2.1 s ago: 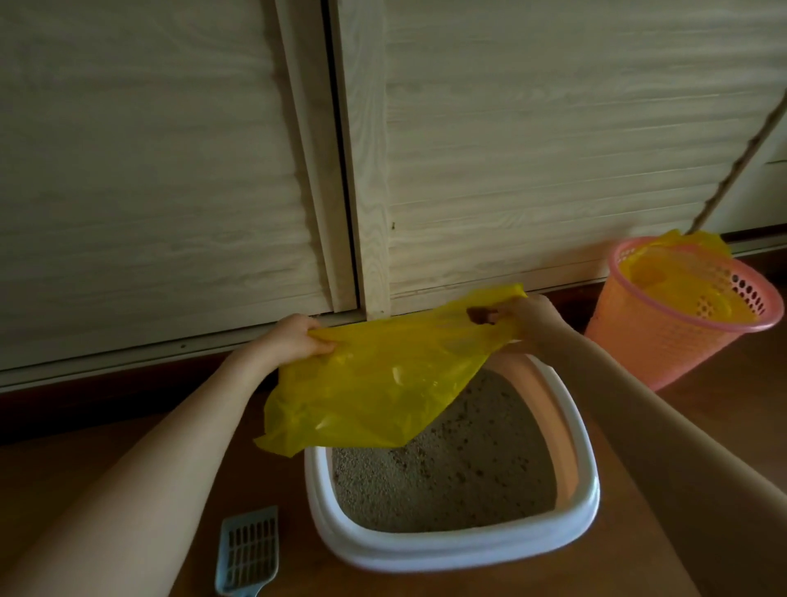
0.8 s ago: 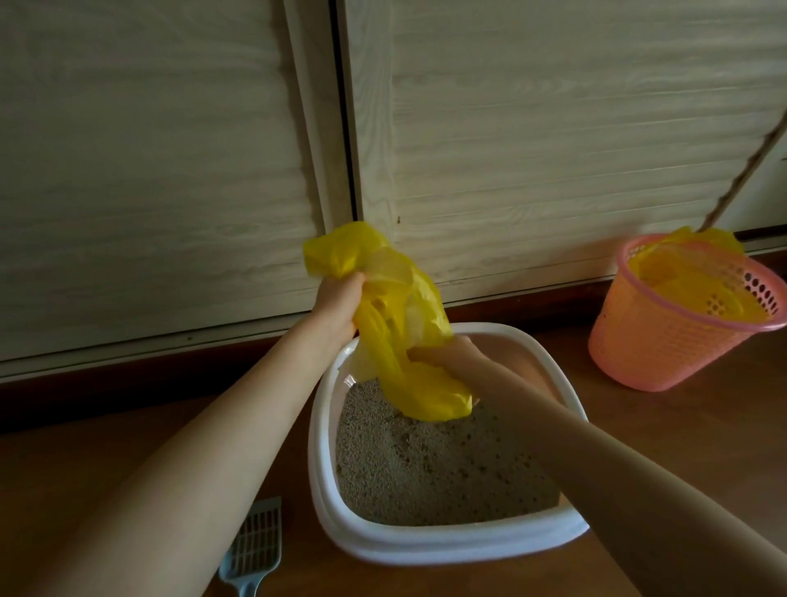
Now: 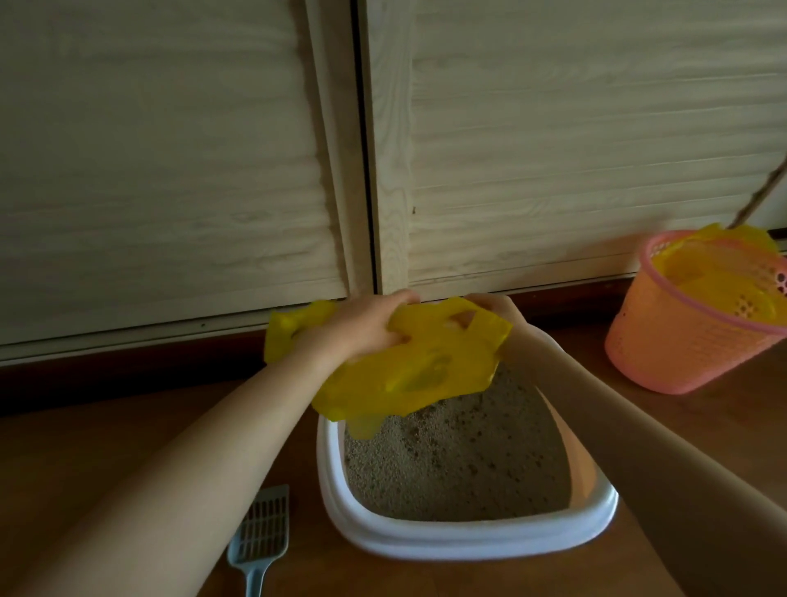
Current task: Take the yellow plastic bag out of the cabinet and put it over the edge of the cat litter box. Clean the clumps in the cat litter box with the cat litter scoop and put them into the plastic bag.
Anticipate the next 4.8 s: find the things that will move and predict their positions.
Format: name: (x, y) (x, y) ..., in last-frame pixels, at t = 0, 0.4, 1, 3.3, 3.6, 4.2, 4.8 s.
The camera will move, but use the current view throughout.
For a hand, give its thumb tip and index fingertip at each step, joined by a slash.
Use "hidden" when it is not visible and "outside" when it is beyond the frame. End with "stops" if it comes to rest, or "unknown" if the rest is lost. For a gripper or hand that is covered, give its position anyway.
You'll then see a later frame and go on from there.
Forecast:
yellow plastic bag: (400, 363) (409, 366) (408, 354) (160, 525) (191, 489) (332, 418) (339, 384)
gray-blue slotted litter scoop: (261, 531) (261, 531) (261, 531) (192, 482) (193, 411) (382, 353) (460, 381)
left hand: (408, 337)/(417, 302) (395, 346)/(380, 343) (349, 330)/(357, 307) (90, 523)/(90, 519) (139, 469)/(141, 460) (305, 372)/(268, 331) (297, 377)/(287, 360)
right hand: (459, 309)/(455, 315) (487, 343)/(486, 336) (466, 335)/(476, 327) (237, 495)/(241, 493) (253, 421)/(261, 427) (381, 387)/(387, 382) (491, 391)/(487, 400)

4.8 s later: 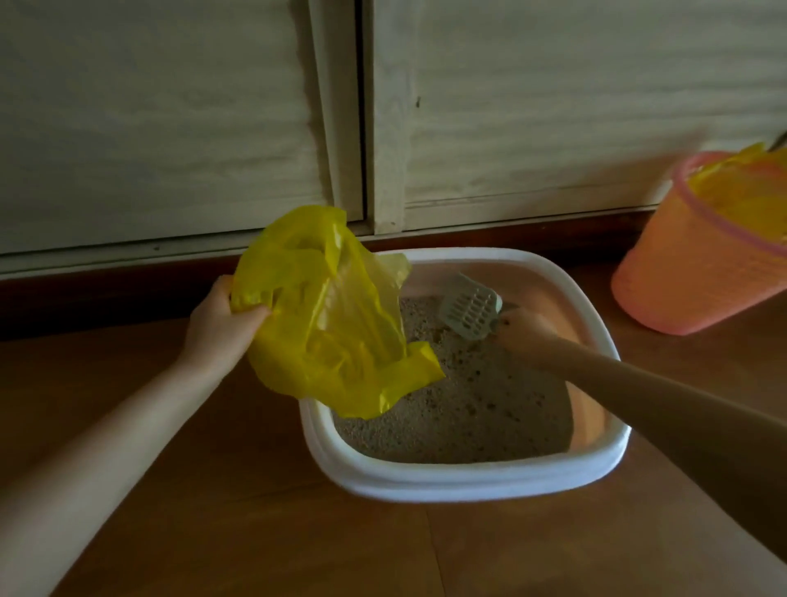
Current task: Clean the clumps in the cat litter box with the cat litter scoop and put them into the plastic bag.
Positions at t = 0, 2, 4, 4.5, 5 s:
yellow plastic bag: (326, 314) (264, 362) hidden (270, 368) (271, 362)
gray-blue slotted litter scoop: (472, 310) (435, 375) (398, 345) (404, 341) (382, 293)
left hand: (273, 303)/(261, 284) (211, 324)/(209, 312) unknown
right hand: (499, 326)/(494, 337) (460, 371)/(463, 386) (434, 354)/(438, 372) (440, 350)/(444, 369) (428, 305)/(428, 322)

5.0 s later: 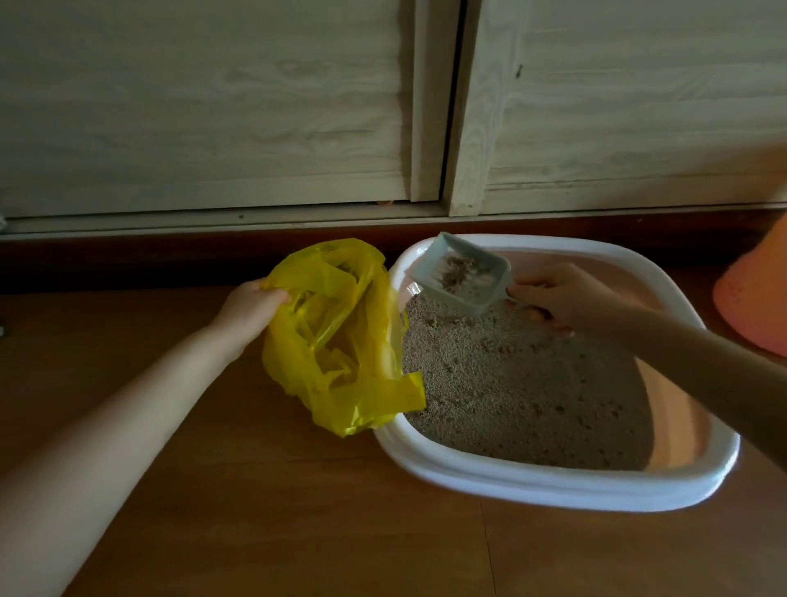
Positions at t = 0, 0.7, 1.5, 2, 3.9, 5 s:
yellow plastic bag: (338, 335) (341, 370) (323, 367) (306, 362) (289, 359) (310, 360)
gray-blue slotted litter scoop: (464, 275) (349, 334) (323, 333) (315, 324) (345, 311) (593, 401)
left hand: (291, 293)/(292, 301) (308, 297)/(316, 301) (285, 298)/(295, 296) (238, 278)/(263, 278) (338, 468)/(342, 409) (433, 336)/(438, 336)
right hand: (507, 293)/(506, 311) (385, 334)/(391, 344) (406, 364)/(387, 356) (346, 329)/(357, 348) (387, 334)/(382, 342) (616, 388)/(636, 401)

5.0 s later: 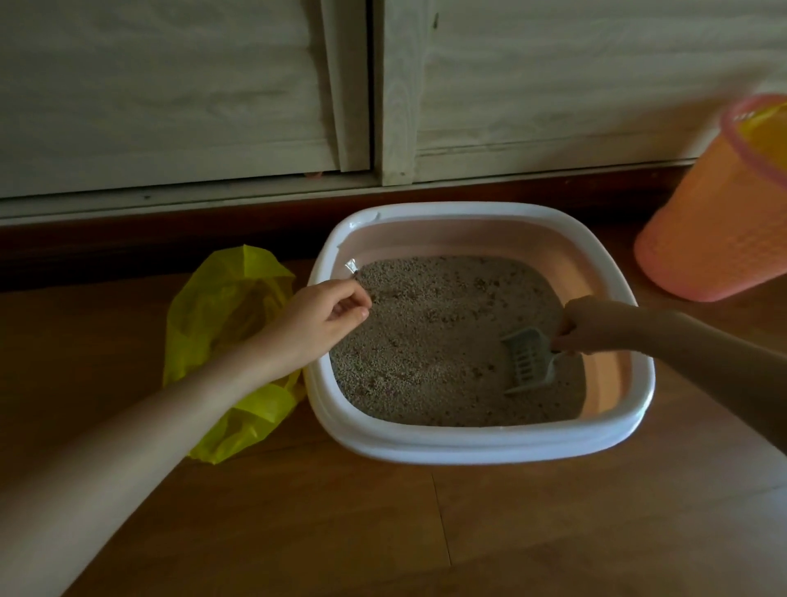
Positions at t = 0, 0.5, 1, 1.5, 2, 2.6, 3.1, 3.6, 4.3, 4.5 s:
gray-blue slotted litter scoop: (530, 359) (445, 366) (397, 366) (377, 349) (432, 296) (432, 308) (423, 321) (357, 272) (241, 313) (241, 313)
left hand: (368, 311)/(373, 311) (366, 336)/(382, 293) (340, 327)/(353, 289) (324, 325)/(336, 289) (338, 312)/(349, 275) (331, 317)/(340, 284) (331, 316)/(342, 282) (260, 265)/(271, 241) (173, 282)/(185, 262) (169, 281)/(184, 263)
right hand: (550, 345)/(568, 355) (465, 355)/(478, 370) (416, 358)/(431, 375) (405, 348)/(407, 366) (467, 311)/(478, 340) (470, 323)/(484, 350) (464, 322)/(483, 350) (405, 279)/(412, 306) (343, 325)/(324, 321) (323, 328)/(311, 327)

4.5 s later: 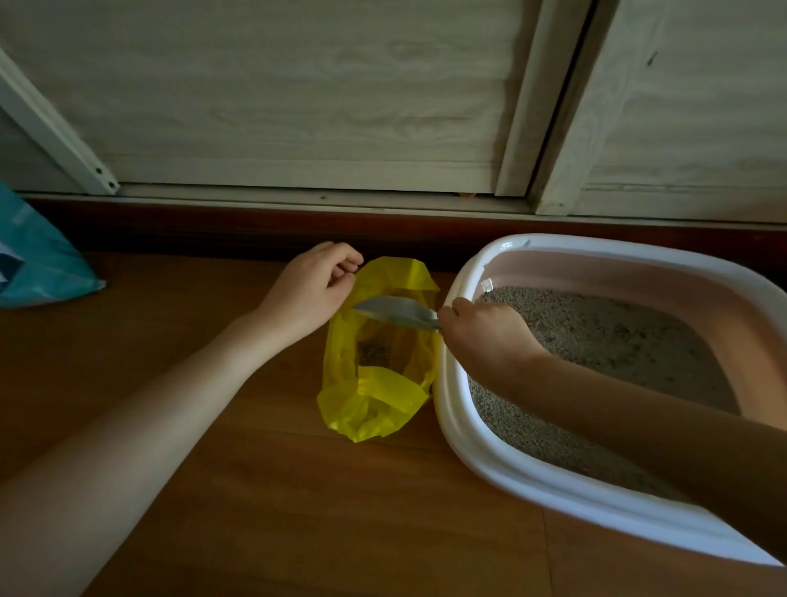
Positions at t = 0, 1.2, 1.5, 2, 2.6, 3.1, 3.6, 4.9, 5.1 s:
gray-blue slotted litter scoop: (400, 313) (694, 383) (650, 357) (569, 331) (512, 319) (531, 301) (563, 330) (393, 338) (394, 330)
left hand: (352, 274)/(364, 260) (471, 301)/(483, 291) (466, 303)/(479, 294) (459, 305)/(472, 298) (423, 302)/(438, 291) (425, 298)/(441, 286) (472, 299)/(485, 292) (357, 273)/(370, 263) (357, 272)/(370, 263)
right hand: (470, 343)/(460, 339) (732, 377)/(750, 377) (683, 363)/(689, 365) (588, 333)/(584, 345) (528, 333)/(526, 342) (551, 334)/(544, 328) (596, 360)/(588, 364) (463, 356)/(437, 335) (452, 353)/(436, 341)

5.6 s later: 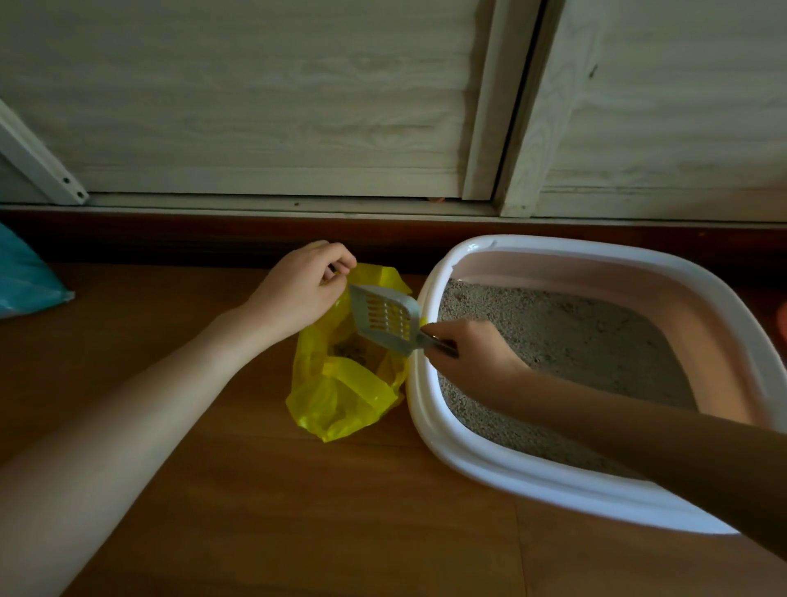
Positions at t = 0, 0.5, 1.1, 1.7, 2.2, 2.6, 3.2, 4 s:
gray-blue slotted litter scoop: (387, 320) (445, 281) (634, 294) (574, 308) (540, 362) (486, 279) (470, 344) (459, 320)
left hand: (344, 274)/(357, 264) (362, 270)/(373, 258) (427, 281)/(442, 271) (442, 296)/(457, 289) (455, 300)/(471, 294) (437, 297)/(447, 290) (445, 298)/(459, 290) (431, 296)/(445, 290)
right hand: (431, 344)/(427, 357) (475, 310)/(471, 320) (663, 311)/(659, 323) (606, 333)/(596, 326) (615, 383)/(619, 388) (531, 293)/(526, 288) (518, 344)/(503, 335) (499, 322)/(490, 311)

